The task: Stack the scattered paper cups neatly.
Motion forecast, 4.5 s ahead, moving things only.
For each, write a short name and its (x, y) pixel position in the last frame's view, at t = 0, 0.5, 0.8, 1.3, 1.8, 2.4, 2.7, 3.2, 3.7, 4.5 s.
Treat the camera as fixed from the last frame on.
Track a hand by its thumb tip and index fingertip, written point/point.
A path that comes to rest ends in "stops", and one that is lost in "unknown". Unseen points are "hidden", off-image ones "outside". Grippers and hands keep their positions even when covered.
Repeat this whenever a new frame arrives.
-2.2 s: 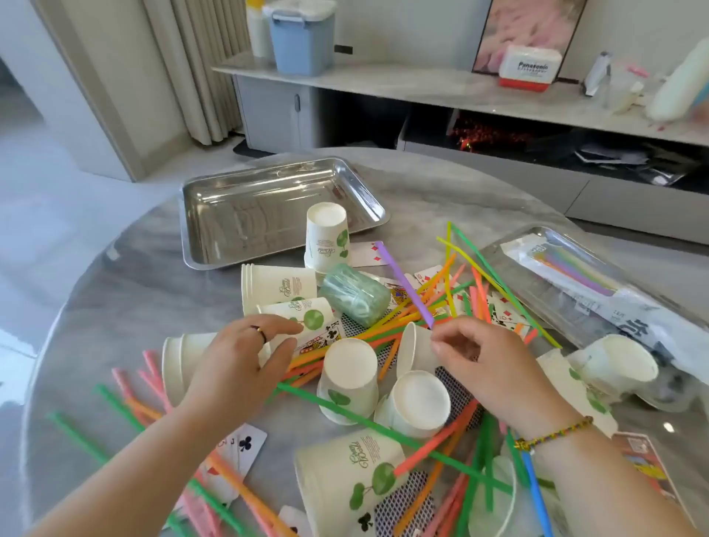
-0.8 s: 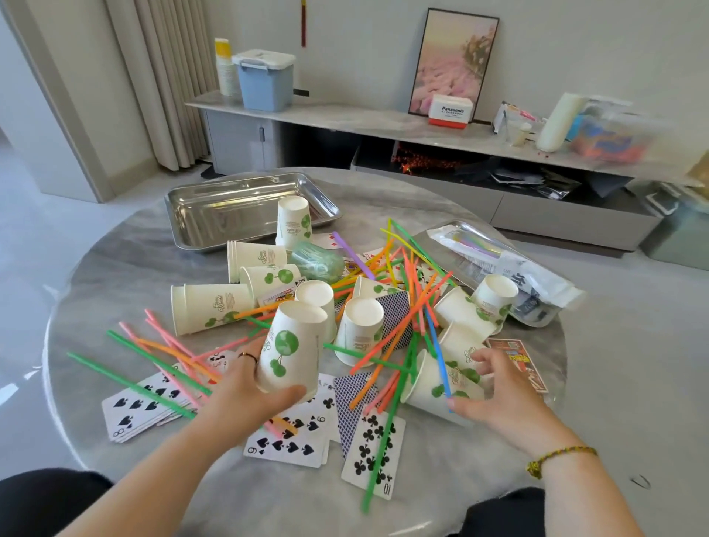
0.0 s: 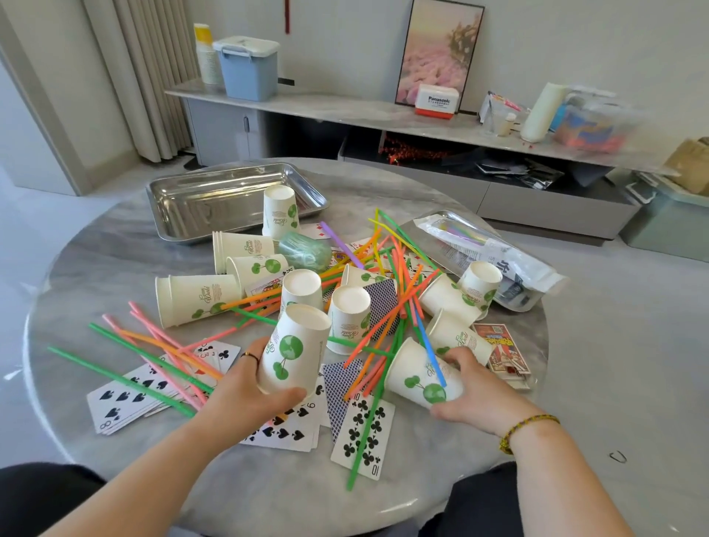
white paper cup with green print: (294, 350) (302, 358) (297, 373) (288, 391) (300, 400) (299, 396) (303, 392) (299, 388) (290, 383) hidden
white paper cup with green print: (423, 374) (431, 352) (387, 340) (308, 343) (304, 367) (301, 368) (305, 364) (304, 360) hidden hidden
white paper cup with green print: (458, 338) (458, 338) (458, 338) (458, 338) (458, 338) (446, 344) (447, 336) (358, 326) (289, 338) (298, 350)
left hand: (305, 390)/(287, 341) (312, 402)/(295, 350) (310, 403)/(292, 351) (270, 396)/(268, 305) (306, 399)/(290, 308) (311, 404)/(296, 346) (310, 397)/(291, 346) (309, 391)/(291, 320) (306, 379)/(280, 290) (312, 370)/(293, 314)
right hand: (424, 406)/(433, 353) (439, 370)/(439, 310) (386, 363)/(402, 307) (307, 354)/(289, 281) (302, 383)/(300, 311) (434, 360)/(461, 315) (433, 349)/(461, 321) (347, 338)/(357, 289) (287, 341)/(280, 292) (329, 319)/(332, 278)

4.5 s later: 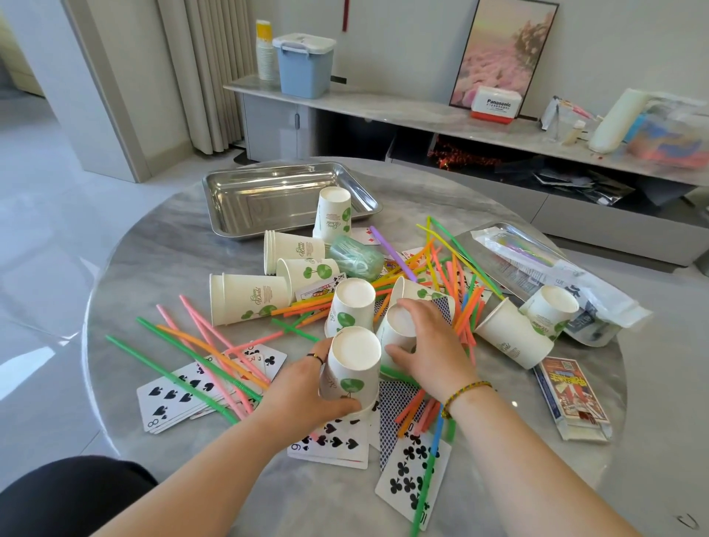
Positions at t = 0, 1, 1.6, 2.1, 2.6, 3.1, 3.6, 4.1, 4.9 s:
white paper cup with green print: (398, 332) (362, 367) (360, 370) hidden hidden hidden hidden hidden hidden
white paper cup with green print: (351, 304) (354, 301) (349, 278) (373, 346) (368, 365) hidden hidden hidden hidden
white paper cup with green print: (514, 333) (514, 333) (514, 333) (511, 325) (508, 295) (399, 340) (365, 359) stops
white paper cup with green print: (548, 311) (548, 311) (548, 311) (548, 311) (548, 311) (548, 311) (548, 311) (539, 315) (510, 313)
left hand: (365, 393)/(346, 327) (352, 321)/(356, 270) (362, 288)/(339, 238) (374, 376)/(365, 290) (374, 386)/(371, 325) (389, 417)/(360, 298) (377, 386)/(362, 325) (331, 381)/(339, 315) (414, 320)/(430, 278)
right hand: (385, 337)/(390, 292) (350, 375)/(354, 290) (392, 357)/(385, 309) (506, 343)/(527, 312) (490, 319)/(522, 287) (375, 345)/(396, 267) (403, 323)/(402, 285) (527, 306)/(552, 285) (504, 308)/(527, 276)

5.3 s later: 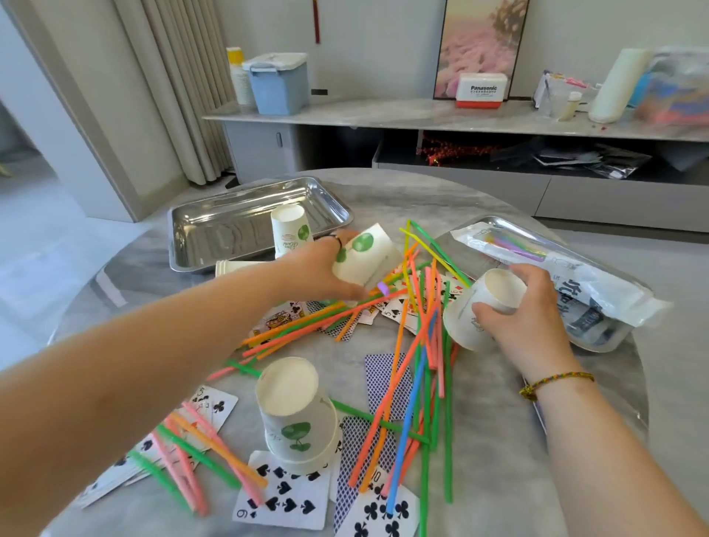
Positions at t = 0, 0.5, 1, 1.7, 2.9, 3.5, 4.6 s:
white paper cup with green print: (484, 308) (395, 302) (203, 404) (195, 422) hidden hidden hidden
white paper cup with green print: (363, 257) (243, 371) (295, 420) hidden hidden hidden hidden
two nested paper cups: (165, 348) (165, 348) (165, 348) (193, 334) (291, 384) (305, 400) (305, 400)
short stack of paper cups: (235, 267) (235, 267) (235, 267) (235, 267) (235, 267) (235, 267) (210, 266)
left hand: (371, 291)/(362, 232) (291, 437)/(257, 355) (267, 448)/(269, 346) (198, 354)/(178, 292) (320, 429)/(291, 351) (251, 375)/(263, 328) (218, 285)/(201, 254)
right hand: (474, 302)/(503, 261) (396, 286)/(437, 251) (297, 377)/(304, 320) (260, 436)/(261, 395) (271, 383)/(262, 322) (294, 377)/(286, 334) (314, 314)/(313, 292)

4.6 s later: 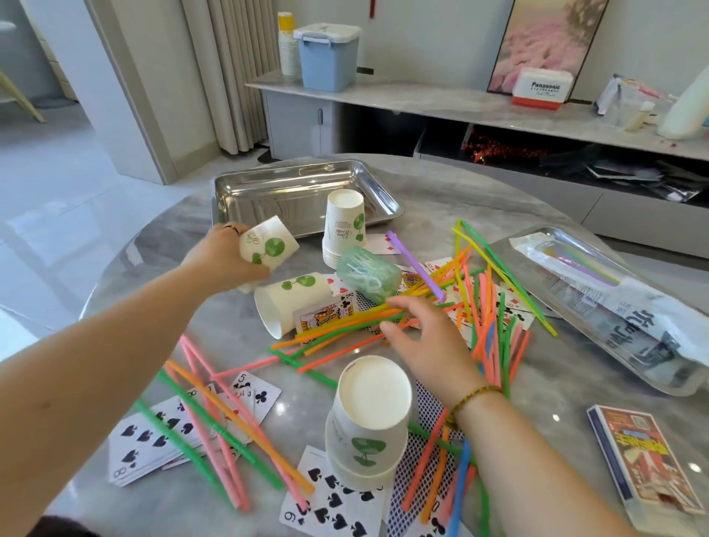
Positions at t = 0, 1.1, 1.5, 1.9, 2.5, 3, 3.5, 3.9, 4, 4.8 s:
short stack of paper cups: (264, 248) (195, 258) (196, 259) (202, 246) (354, 427) (345, 467) hidden hidden hidden hidden
white paper cup with green print: (294, 303) (263, 279) (268, 276) (309, 267) (571, 384) hidden (345, 445) hidden hidden hidden
tall stack of paper cups: hidden hidden hidden hidden hidden hidden (361, 427) (400, 395) (405, 392) (439, 200)
left hand: (270, 269)/(254, 234) (222, 272)/(194, 243) (235, 275)/(202, 245) (252, 285)/(234, 227) (388, 465)/(362, 356) (348, 458)/(350, 365) (344, 464)/(361, 379) (356, 453)/(359, 356) (358, 453)/(366, 364) (326, 230)/(317, 199)
right hand: (378, 317)/(376, 291) (286, 306)/(296, 258) (287, 300)/(298, 253) (348, 275)/(368, 240) (552, 314)/(598, 290) (391, 418)/(381, 323) (332, 462)/(374, 345) (398, 419)/(399, 351) (411, 408)/(405, 349) (427, 190)/(431, 193)

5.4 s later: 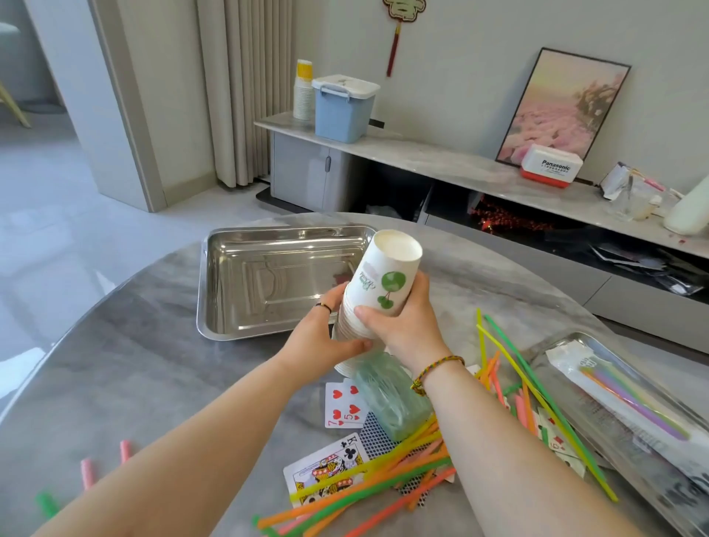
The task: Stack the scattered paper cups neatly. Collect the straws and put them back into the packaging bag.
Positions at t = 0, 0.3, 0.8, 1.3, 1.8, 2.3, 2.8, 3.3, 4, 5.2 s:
tall stack of paper cups: (377, 290) (372, 294) (361, 310) (318, 332) (300, 337) stops
plastic straw packaging bag: (642, 415) (642, 415) (642, 415) (642, 415) (642, 415) (643, 417) (631, 408) outside (329, 396) (132, 389)
left hand: (372, 343)/(354, 280) (381, 349)/(357, 295) (379, 375)/(350, 325) (334, 385)/(301, 328) (324, 392)/(281, 347) (398, 486)/(369, 401) (470, 525)/(448, 438) outside/(441, 435) (60, 487)/(63, 527) (111, 476)/(108, 352)
right hand: (353, 306)/(390, 272) (349, 311)/(381, 273) (341, 332)/(373, 293) (421, 391)/(442, 351) (652, 527)/(646, 491) outside outside outside outside outside

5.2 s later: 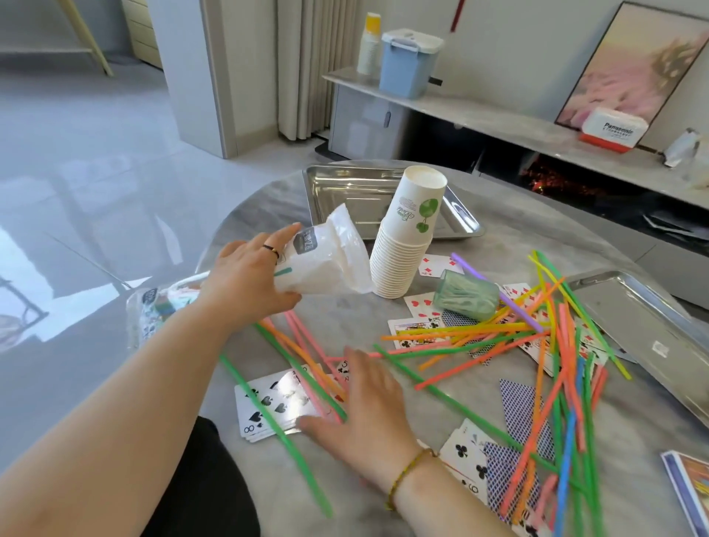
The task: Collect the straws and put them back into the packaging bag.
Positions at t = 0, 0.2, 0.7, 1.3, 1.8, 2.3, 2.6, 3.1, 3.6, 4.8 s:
plastic straw packaging bag: (255, 277) (249, 278) (252, 281) (269, 276) (255, 258) (255, 268) (252, 269) (279, 282) (329, 309) (353, 325)
bunch of colorful straws: (305, 371) (313, 375) (338, 358) (371, 327) (406, 302) (383, 348) (387, 343) (438, 284) (513, 292) (511, 309)
pink straw: hidden hidden hidden hidden (378, 380) (381, 376) (408, 364) hidden hidden hidden
left hand: (302, 285)/(300, 211) (294, 285)/(290, 211) (300, 286)/(298, 214) (311, 283)/(311, 208) (287, 272)/(277, 194) (295, 280)/(288, 208) (291, 280)/(284, 207) (313, 302)/(326, 230) (385, 335)/(410, 271) (511, 352)/(496, 362)
right hand: (290, 426)/(334, 341) (249, 428)/(307, 333) (319, 407)/(328, 367) (389, 335)/(377, 320) (416, 314)/(411, 313) (382, 380)/(396, 374) (390, 361)/(402, 363) (435, 296)/(436, 307) (518, 291)/(518, 303) (705, 360)/outside

